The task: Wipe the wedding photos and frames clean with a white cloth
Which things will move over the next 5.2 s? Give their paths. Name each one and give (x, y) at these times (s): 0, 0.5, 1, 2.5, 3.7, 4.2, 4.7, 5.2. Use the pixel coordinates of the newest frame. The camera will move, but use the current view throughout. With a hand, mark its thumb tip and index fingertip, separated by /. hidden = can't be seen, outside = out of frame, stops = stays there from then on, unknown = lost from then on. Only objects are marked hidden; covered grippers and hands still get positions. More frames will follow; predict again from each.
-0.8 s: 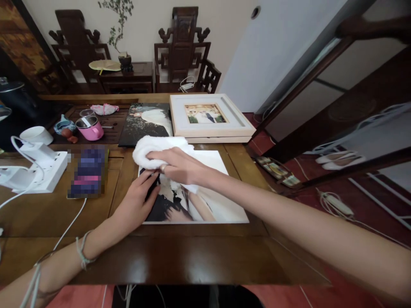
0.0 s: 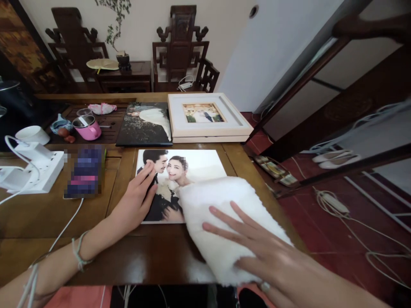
white fluffy cloth: (228, 227) (208, 152) (224, 228) (186, 151) (192, 232) (175, 158) (202, 156) (202, 215)
right hand: (255, 260)/(235, 269) (229, 176)/(204, 173) (251, 266)/(232, 274) (193, 174)/(172, 170) (208, 274)/(184, 275) (184, 177)/(161, 171) (211, 173)/(191, 171) (221, 262)/(192, 255)

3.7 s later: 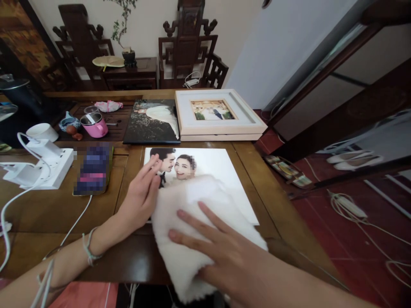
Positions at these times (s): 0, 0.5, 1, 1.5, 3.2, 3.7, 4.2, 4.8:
white fluffy cloth: (202, 233) (184, 155) (212, 154) (212, 215) (252, 175) (356, 193) (335, 177) (246, 181)
white wedding photo board with yellow stand: (192, 183) (192, 183) (192, 183) (192, 183) (191, 157) (244, 155) (199, 184) (194, 196)
left hand: (158, 177)/(166, 160) (163, 185)/(173, 172) (162, 186)/(171, 170) (160, 185)/(169, 167) (145, 166)/(146, 161) (166, 183)/(176, 178) (142, 161)/(148, 161) (147, 165)/(150, 167)
right hand: (220, 277)/(194, 276) (193, 176)/(169, 169) (222, 172)/(200, 169) (233, 265)/(202, 256) (241, 208)/(251, 226) (299, 149)/(328, 126) (335, 167)/(347, 148) (258, 210)/(231, 209)

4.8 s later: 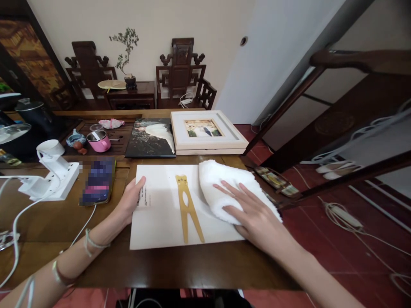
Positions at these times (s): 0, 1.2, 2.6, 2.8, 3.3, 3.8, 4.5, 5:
white fluffy cloth: (232, 190) (227, 192) (217, 180) (241, 223) (203, 173) (202, 206) (199, 226) (190, 193)
white wedding photo board with yellow stand: (189, 204) (184, 195) stops
left hand: (148, 176)/(151, 178) (162, 194)/(158, 176) unknown
right hand: (243, 215)/(221, 215) (237, 216)/(214, 214) (229, 204)/(205, 203) (264, 257)/(230, 261) (207, 197)/(184, 190) (200, 232)/(178, 229) (191, 255)/(180, 255) (178, 217)/(168, 216)

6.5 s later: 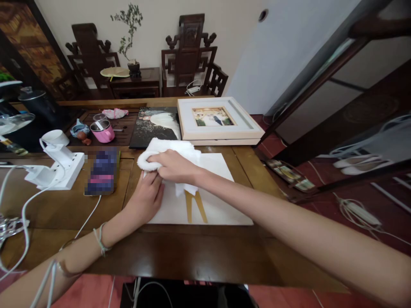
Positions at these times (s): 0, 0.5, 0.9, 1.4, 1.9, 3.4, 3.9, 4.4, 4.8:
white fluffy cloth: (170, 160) (222, 159) (239, 206) (223, 165) (227, 176) (238, 191) (227, 169) (222, 165) (218, 162)
left hand: (163, 184)/(170, 178) (161, 185)/(166, 171) (162, 186)/(167, 172) (163, 185)/(167, 171) (163, 186)/(168, 171) (164, 181)/(166, 169) stops
right hand: (163, 169)/(149, 171) (228, 176)/(206, 171) (265, 239)/(238, 244) (241, 186)/(215, 188) (248, 201)/(221, 203) (256, 220)/(227, 220) (241, 187)/(217, 188) unknown

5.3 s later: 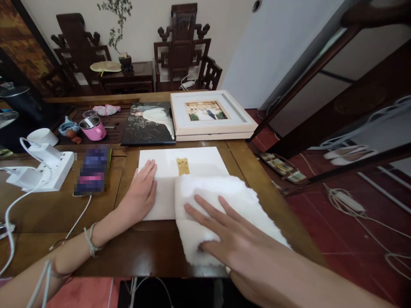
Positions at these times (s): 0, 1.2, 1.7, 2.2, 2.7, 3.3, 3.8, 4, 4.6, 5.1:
white fluffy cloth: (223, 218) (190, 167) (203, 232) (186, 158) (199, 214) (175, 196) (186, 165) (163, 156) (224, 174) (215, 159)
left hand: (156, 182)/(160, 166) (156, 182)/(160, 166) (155, 183)/(160, 166) (155, 182)/(160, 166) (154, 183)/(160, 167) (141, 167)/(146, 152) (156, 183)/(160, 170) (157, 182)/(162, 169) (155, 183)/(158, 167) (158, 185)/(159, 167)
right hand: (218, 243)/(202, 248) (192, 187)/(173, 185) (191, 274)/(182, 266) (183, 179)/(167, 176) (186, 252)/(169, 238) (167, 237)/(153, 227) (182, 176)/(172, 180) (154, 161)/(148, 166) (242, 193)/(217, 193) (229, 170)/(214, 174)

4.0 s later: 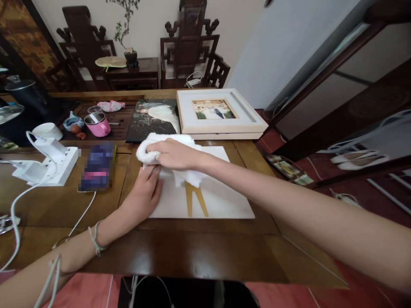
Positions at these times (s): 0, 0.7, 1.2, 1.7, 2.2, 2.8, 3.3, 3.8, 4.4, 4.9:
white fluffy cloth: (170, 154) (233, 175) (224, 159) (242, 203) (225, 157) (249, 219) (219, 158) (211, 182) (218, 225) (199, 157)
right hand: (161, 158)/(155, 164) (252, 195)/(225, 194) (239, 171)/(222, 174) (274, 225)/(240, 222) (239, 167)/(235, 169) (294, 246)/(259, 247) (220, 174)/(201, 172) (223, 206)/(192, 205) (214, 262)/(189, 255) (200, 176)/(176, 172)

